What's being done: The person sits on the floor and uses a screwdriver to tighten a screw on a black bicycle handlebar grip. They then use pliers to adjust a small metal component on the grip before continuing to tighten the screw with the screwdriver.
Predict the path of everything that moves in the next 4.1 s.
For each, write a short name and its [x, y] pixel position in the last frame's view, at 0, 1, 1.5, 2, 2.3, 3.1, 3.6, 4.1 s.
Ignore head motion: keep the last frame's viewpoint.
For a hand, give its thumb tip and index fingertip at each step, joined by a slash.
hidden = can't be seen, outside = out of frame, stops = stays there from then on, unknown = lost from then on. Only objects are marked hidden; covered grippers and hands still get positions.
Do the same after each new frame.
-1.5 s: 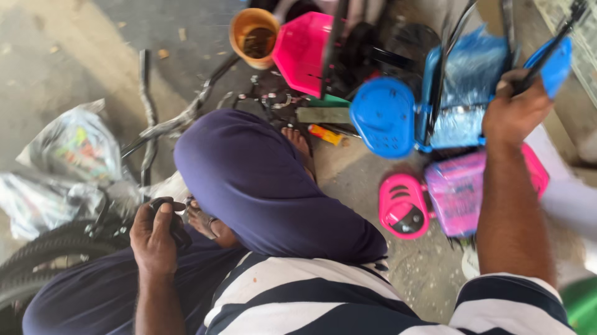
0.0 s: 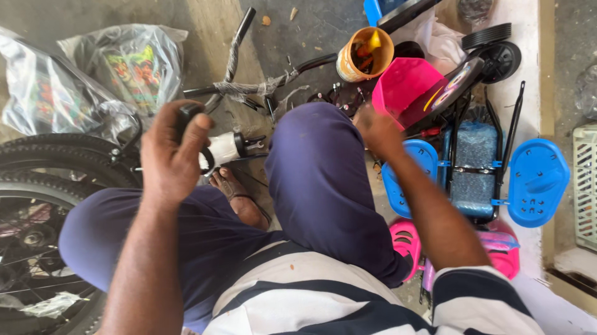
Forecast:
black plastic clamp bracket: [189, 123] [144, 111] [131, 125] [132, 107] [158, 107] [151, 100] [154, 110] [152, 115]
green-backed sandpaper strip: hidden hidden hidden hidden [390, 66] [359, 64] [365, 50] [364, 45]
left hand: [205, 114]/[201, 109] [145, 100]/[159, 98] [118, 101]/[136, 98] [142, 103]/[147, 95] [168, 103]/[170, 96] [163, 101]/[160, 90] [168, 107]/[166, 98] [163, 111]/[160, 101]
right hand: [360, 120]/[365, 117] [380, 167]/[387, 156] [338, 176]/[343, 159] [351, 172]/[361, 141] [375, 85]/[395, 38] [371, 37]/outside [346, 85]/[352, 60] [353, 60]/[355, 47]

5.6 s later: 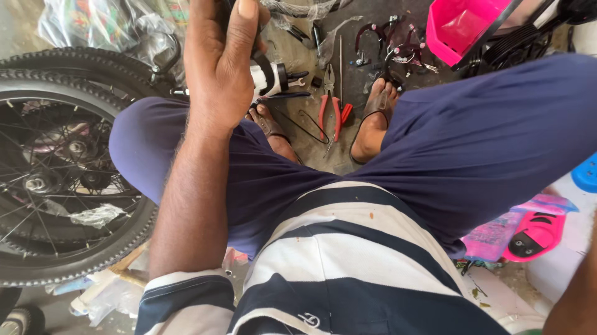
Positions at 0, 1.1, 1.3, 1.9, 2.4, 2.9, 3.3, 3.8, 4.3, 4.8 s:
black plastic clamp bracket: [238, 23] [252, 8] [254, 3] [245, 10] [247, 21] [254, 9] [261, 15] [270, 26] [288, 38] [288, 37]
small wire-frame hacksaw: [307, 128] [307, 128] [297, 107] [304, 99] [305, 106] [333, 109] [377, 97] [338, 85] [324, 85] [321, 115]
left hand: [248, 4]/outside [277, 4]/outside outside [271, 6]/outside [274, 18]/outside [280, 10]/outside [288, 17]/outside [292, 34]/[280, 1] [296, 52]/[288, 16] [304, 45]/[289, 18]
right hand: [451, 187]/[446, 175] [315, 134]/[315, 126] [313, 132]/[307, 126] [318, 128]/[318, 115] [311, 126]/[312, 119] [345, 113]/[338, 99] [380, 101]/[369, 81] [370, 110]/[362, 68] [339, 119]/[339, 79] [333, 133]/[342, 80]

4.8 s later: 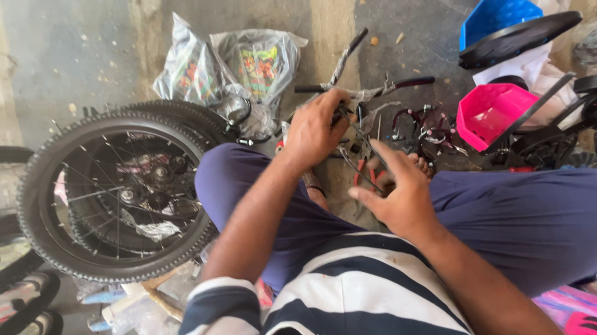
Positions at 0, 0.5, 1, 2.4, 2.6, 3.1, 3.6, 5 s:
black plastic clamp bracket: [340, 113] [343, 116] [341, 111] [333, 102] [331, 100] [335, 106] [314, 92] [333, 100]
small wire-frame hacksaw: [361, 156] [370, 153] [363, 139] [363, 135] [370, 123] hidden hidden [306, 189]
left hand: [352, 119]/[343, 101] [353, 120]/[343, 100] [351, 114]/[336, 98] [351, 95]/[332, 87] [351, 96]/[329, 87] [350, 108]/[329, 92] [339, 109]/[316, 79] [335, 109]/[343, 76]
right hand: [366, 184]/[377, 145] [381, 154]/[365, 151] [369, 148]/[362, 138] [362, 156]/[370, 123] [372, 144]/[373, 125] [382, 148]/[371, 153] [370, 192]/[383, 198] [395, 152]/[380, 146]

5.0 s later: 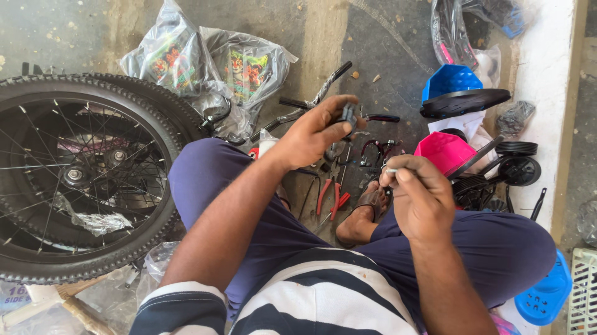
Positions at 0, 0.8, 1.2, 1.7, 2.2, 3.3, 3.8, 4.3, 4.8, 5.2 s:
black plastic clamp bracket: [347, 118] [355, 121] [360, 122] [363, 133] [362, 141] [359, 143] [359, 145] [364, 142] [364, 145] [363, 136]
small silver bolt: [390, 171] [381, 176] [379, 176] [384, 144] hidden [370, 136] [369, 155] [376, 133] stops
left hand: [351, 126]/[359, 100] [358, 136]/[345, 105] [365, 140]/[342, 110] [365, 148]/[356, 123] [375, 157]/[375, 128] [360, 157]/[365, 127] [361, 162]/[367, 130] [361, 157]/[371, 125] [363, 159]/[374, 127] [368, 152]/[372, 120]
right hand: [403, 172]/[392, 165] [391, 176]/[384, 170] [389, 177]/[382, 171] [394, 151]/[389, 143] [376, 142]/[375, 137] [372, 143]/[376, 134] [372, 144]/[375, 137] [374, 139]/[380, 141] [378, 134]/[380, 141] [375, 141]/[382, 134]

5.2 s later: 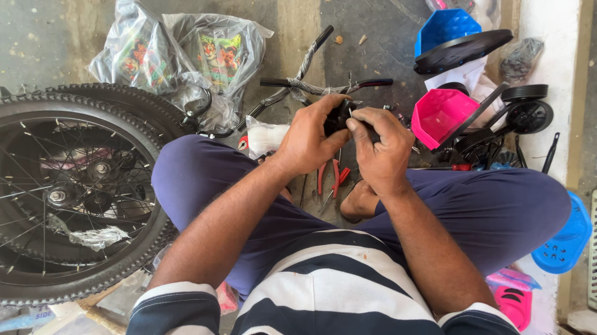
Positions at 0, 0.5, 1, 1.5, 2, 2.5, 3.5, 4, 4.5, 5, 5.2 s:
black plastic clamp bracket: [339, 116] [326, 106] [301, 91] [300, 89] [300, 96] [297, 121] [296, 146] [303, 148] [306, 143] [277, 99] [297, 106]
small wire-frame hacksaw: [305, 189] [305, 189] [305, 189] [299, 181] [363, 152] [389, 109] [307, 130] [343, 144] [338, 153] [370, 136] [328, 153]
small silver bolt: [351, 108] [380, 132] hidden hidden hidden hidden hidden hidden hidden hidden hidden
left hand: [348, 132]/[347, 97] [348, 116]/[337, 93] [323, 96]/[303, 78] [320, 92]/[301, 73] [312, 98]/[303, 81] [319, 125]/[304, 113] [309, 148]/[297, 134] [311, 154]/[303, 137] [309, 150]/[302, 134] [298, 104]/[281, 94] [317, 111]/[300, 99]
right hand: [352, 120]/[358, 112] [360, 123]/[356, 114] [339, 163]/[341, 158] [302, 183]/[300, 181] [363, 177]/[361, 170] [387, 177]/[389, 141] [348, 189]/[329, 158] [356, 199]/[335, 158] [354, 199]/[334, 167] [370, 158]/[366, 124] [324, 168]/[326, 144]

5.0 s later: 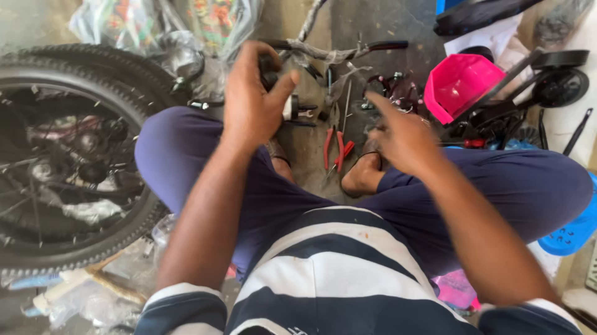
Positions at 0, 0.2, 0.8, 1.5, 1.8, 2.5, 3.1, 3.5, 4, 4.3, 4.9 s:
black plastic clamp bracket: [269, 73] [292, 81] [277, 78] [270, 134] [268, 140] [278, 148] [281, 138] [277, 139] [268, 137] [276, 138] [285, 137]
small wire-frame hacksaw: [375, 128] [328, 130] [307, 133] stops
thin metal file: [346, 107] [346, 107] [343, 108] [319, 144] [294, 156] [293, 160] [298, 145] [288, 154] [286, 151] [297, 141] [316, 142]
left hand: [294, 79]/[273, 67] [316, 88]/[296, 73] [305, 83]/[288, 70] [292, 142]/[282, 128] [288, 144]/[282, 133] [290, 145]/[279, 137] [291, 144]/[281, 133] [287, 140]/[272, 131] [280, 138]/[268, 128] [287, 139]/[275, 128] [294, 140]/[281, 126]
right hand: [374, 137]/[373, 98] [325, 140]/[328, 113] [341, 137]/[351, 127] [374, 166]/[361, 145] [352, 179]/[335, 160] [332, 175]/[320, 160] [352, 151]/[341, 140] [334, 174]/[330, 157] [337, 163]/[326, 148] [340, 142]/[329, 132] [355, 144]/[343, 139]

